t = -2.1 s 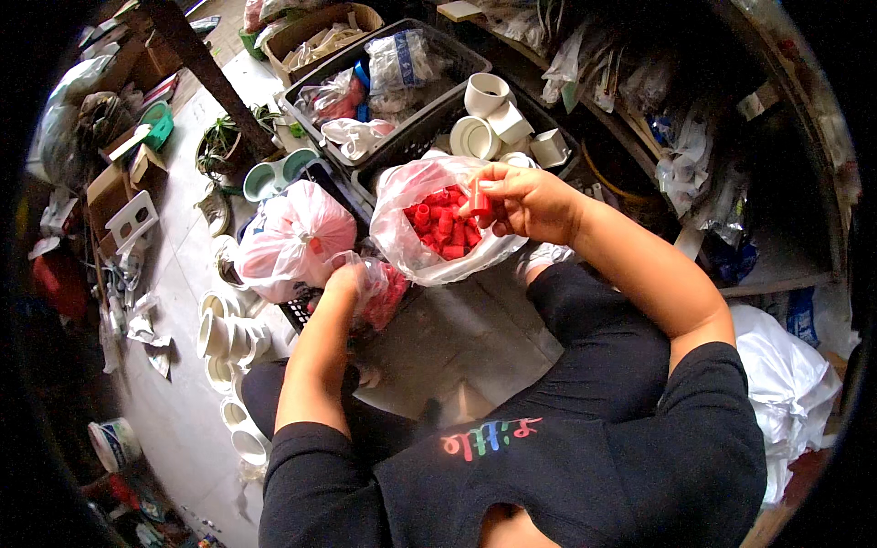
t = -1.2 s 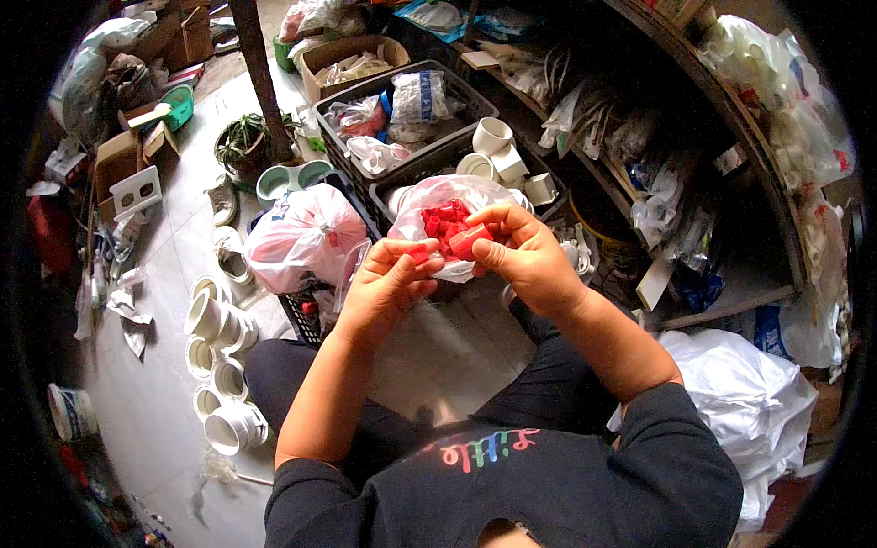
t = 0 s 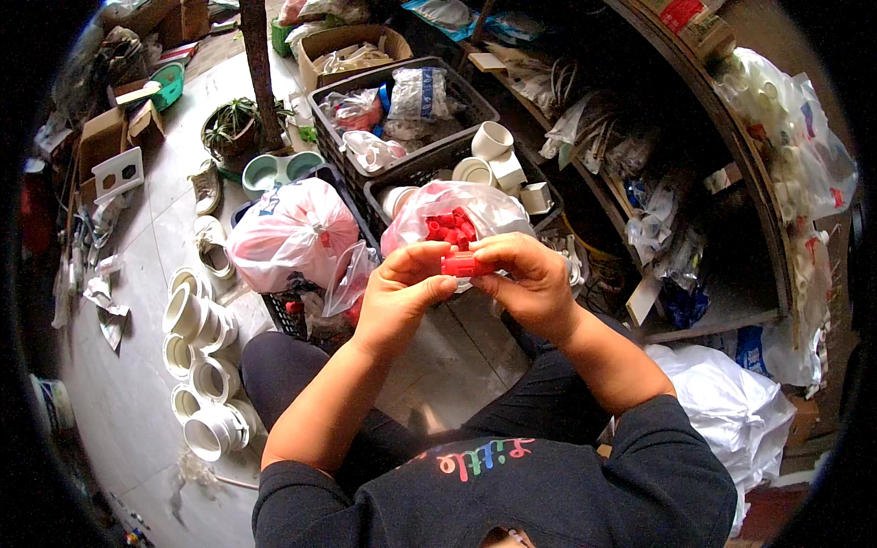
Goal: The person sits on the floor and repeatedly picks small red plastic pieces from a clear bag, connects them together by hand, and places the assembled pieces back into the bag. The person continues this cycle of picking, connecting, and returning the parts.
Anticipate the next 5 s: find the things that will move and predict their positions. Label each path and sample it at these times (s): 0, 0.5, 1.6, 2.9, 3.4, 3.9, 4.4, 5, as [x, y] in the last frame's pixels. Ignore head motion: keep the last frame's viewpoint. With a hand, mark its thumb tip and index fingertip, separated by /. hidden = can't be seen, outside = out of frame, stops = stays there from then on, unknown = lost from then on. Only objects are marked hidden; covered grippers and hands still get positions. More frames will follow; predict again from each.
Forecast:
red plastic pipe connector: [466, 264] [476, 267] [476, 271] [474, 272] [467, 274] [473, 280] [466, 282] hidden
left hand: [450, 282]/[448, 247] [455, 287]/[454, 250] [455, 285]/[453, 253] [453, 286]/[452, 255] [452, 286]/[450, 255] [454, 290]/[454, 260] [452, 289]/[451, 263] [338, 265]/[334, 268]
right hand: [481, 279]/[481, 259] [483, 269]/[476, 253] [485, 270]/[476, 242] [481, 272]/[474, 253] [472, 284]/[466, 253] [481, 270]/[467, 259] [473, 295]/[472, 281] [476, 244]/[475, 232]

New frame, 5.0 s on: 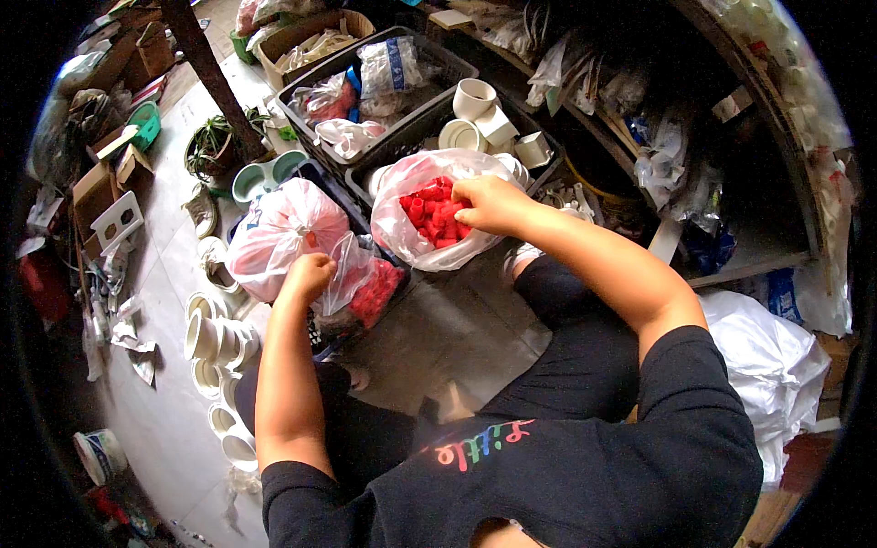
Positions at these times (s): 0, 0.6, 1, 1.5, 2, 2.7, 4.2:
red plastic pipe connector: hidden hidden hidden hidden [437, 208] [452, 204] [415, 218]
handful of small red caps: hidden hidden hidden hidden hidden [367, 264] [403, 257]
left hand: [330, 262]/[328, 266] [359, 284]/[358, 283] [369, 283]/[372, 282] [363, 288]/[367, 285] [334, 277]/[336, 273] [360, 243]/[364, 233] [384, 212]/[416, 214]
right hand: [462, 215]/[459, 203] [443, 226]/[432, 224] [428, 254]/[404, 236] [429, 249]/[412, 241] [456, 217]/[433, 203] [466, 223]/[439, 208] [468, 199]/[457, 173]

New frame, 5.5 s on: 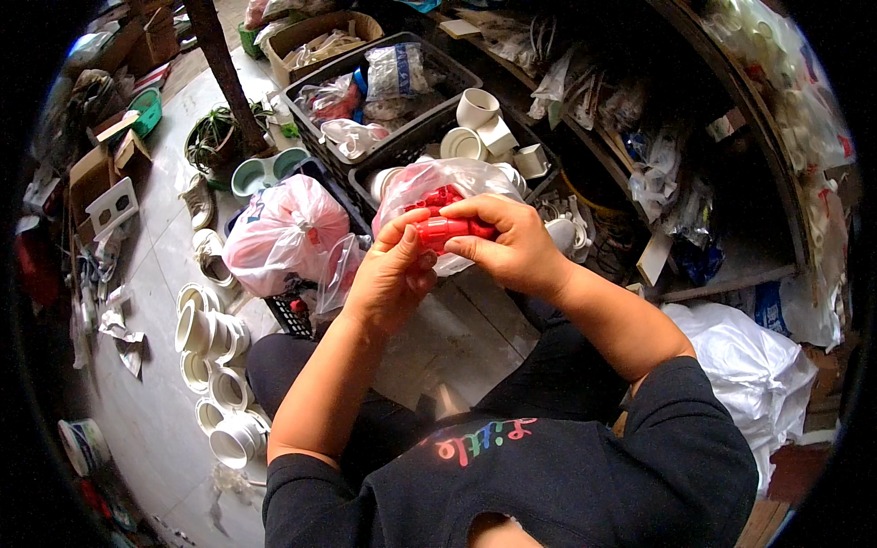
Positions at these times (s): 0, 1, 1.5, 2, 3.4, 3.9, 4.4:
handful of small red caps: [419, 256] [406, 243] [407, 244] [406, 243] [413, 276] stops
left hand: [408, 227]/[422, 216] [428, 244]/[428, 216] [432, 247]/[429, 218] [425, 238]/[427, 219] [417, 232]/[423, 221] stops
right hand: [452, 246]/[449, 218] [464, 239]/[463, 213] [466, 219]/[462, 229] [458, 245]/[454, 207] [462, 243]/[460, 209] [450, 254]/[459, 219] [454, 248]/[458, 212]

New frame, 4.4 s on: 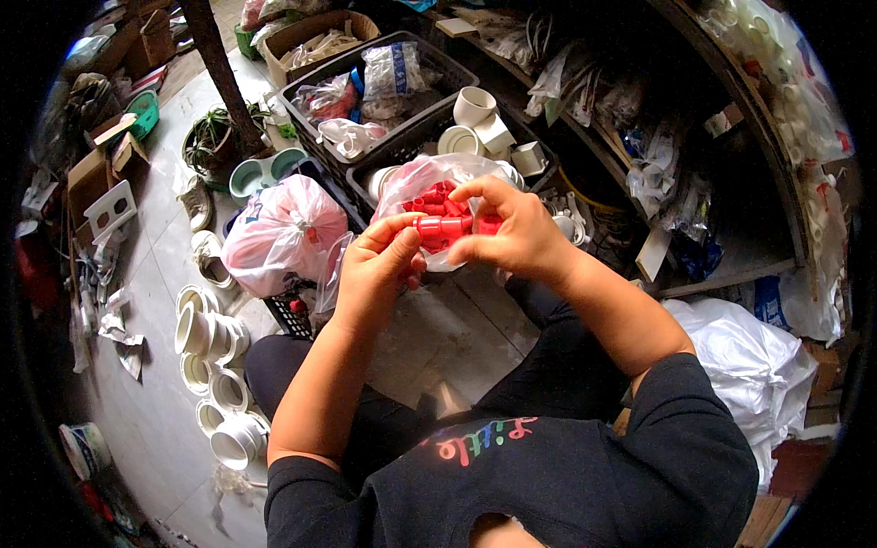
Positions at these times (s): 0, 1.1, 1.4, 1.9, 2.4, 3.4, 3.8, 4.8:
handful of small red caps: [412, 275] [414, 275] [413, 275] [392, 257] [374, 241] [402, 259] [398, 256] hidden
red plastic pipe connector: hidden hidden hidden hidden hidden [474, 218] [463, 207] [449, 225]
small red threaded cap: hidden hidden hidden hidden hidden [404, 225] [395, 223] [423, 225]
left hand: [411, 228]/[423, 221] [411, 226]/[426, 222] [411, 225]/[426, 220] [416, 234]/[428, 226] [364, 212]/[372, 198] [396, 220]/[403, 212] [380, 215]/[394, 207] [419, 239]/[416, 213]
right hand: [452, 244]/[457, 209] [448, 244]/[458, 222] [449, 247]/[456, 223] [447, 250]/[455, 244] [457, 191]/[466, 205] [472, 186]/[460, 205] [479, 183]/[445, 195] [446, 245]/[450, 216]

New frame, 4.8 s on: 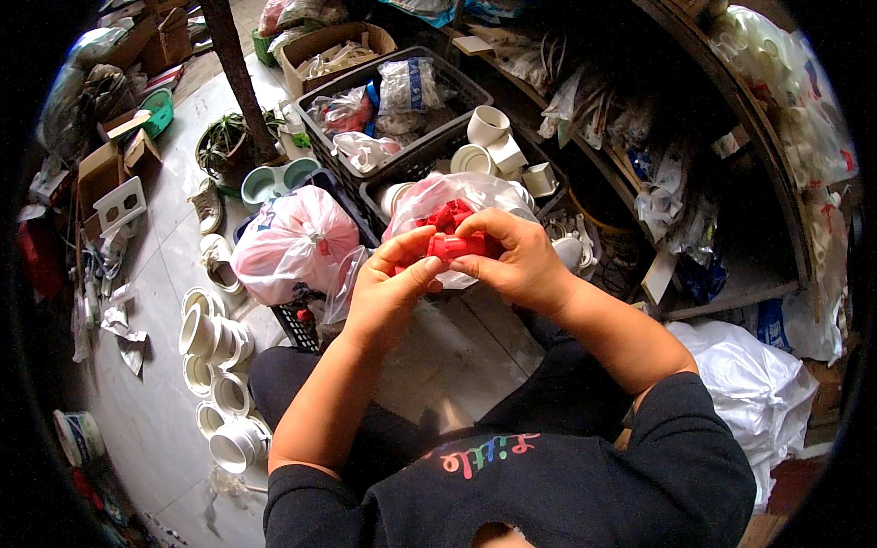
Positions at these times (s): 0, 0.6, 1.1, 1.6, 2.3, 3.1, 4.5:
red plastic pipe connector: hidden hidden [489, 246] [477, 274] [460, 254] [463, 256] [453, 255]
small red threaded cap: [437, 245] [418, 240] [432, 249] [454, 272] [437, 255] stops
left hand: [433, 259]/[431, 233] [411, 242]/[413, 225] [427, 256]/[425, 233] [461, 288]/[458, 257] [443, 273]/[436, 246] stops
right hand: [459, 266]/[465, 237] [481, 207]/[481, 210] [490, 267]/[465, 184] [480, 281]/[458, 199] [468, 259]/[463, 230] [459, 261]/[449, 231] [463, 257]/[455, 237]

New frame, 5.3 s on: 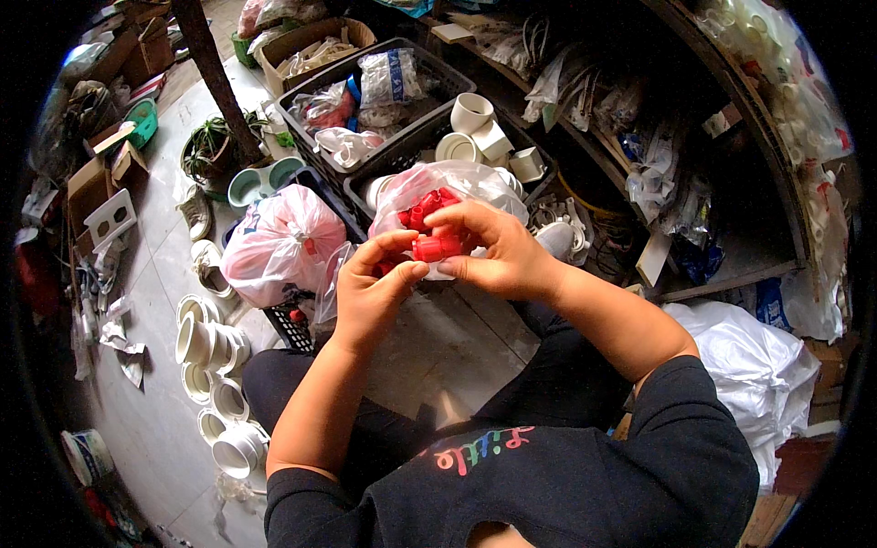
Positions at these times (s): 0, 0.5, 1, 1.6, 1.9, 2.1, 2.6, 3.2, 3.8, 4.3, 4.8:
handful of small red caps: hidden hidden hidden hidden hidden hidden hidden [368, 252] [363, 242] [366, 227] [401, 255]
red plastic pipe connector: hidden hidden hidden hidden hidden hidden hidden hidden hidden [425, 220] [450, 231]
left hand: [422, 264]/[414, 236] [421, 264]/[414, 236] [419, 268]/[413, 240] [421, 263]/[413, 239] [420, 265]/[415, 241] [420, 265]/[415, 242] [417, 261]/[412, 241] [348, 235]/[360, 226] [348, 214]/[363, 213] [364, 221]/[366, 203] [390, 233]/[405, 224]
right hand: [443, 250]/[435, 226] [443, 266]/[442, 250] [440, 261]/[437, 222] [438, 266]/[436, 227] [439, 263]/[439, 220] [441, 253]/[437, 235] [433, 256]/[430, 246] [455, 239]/[448, 232] [426, 234]/[429, 232] [419, 222]/[422, 229] [456, 209]/[442, 223]

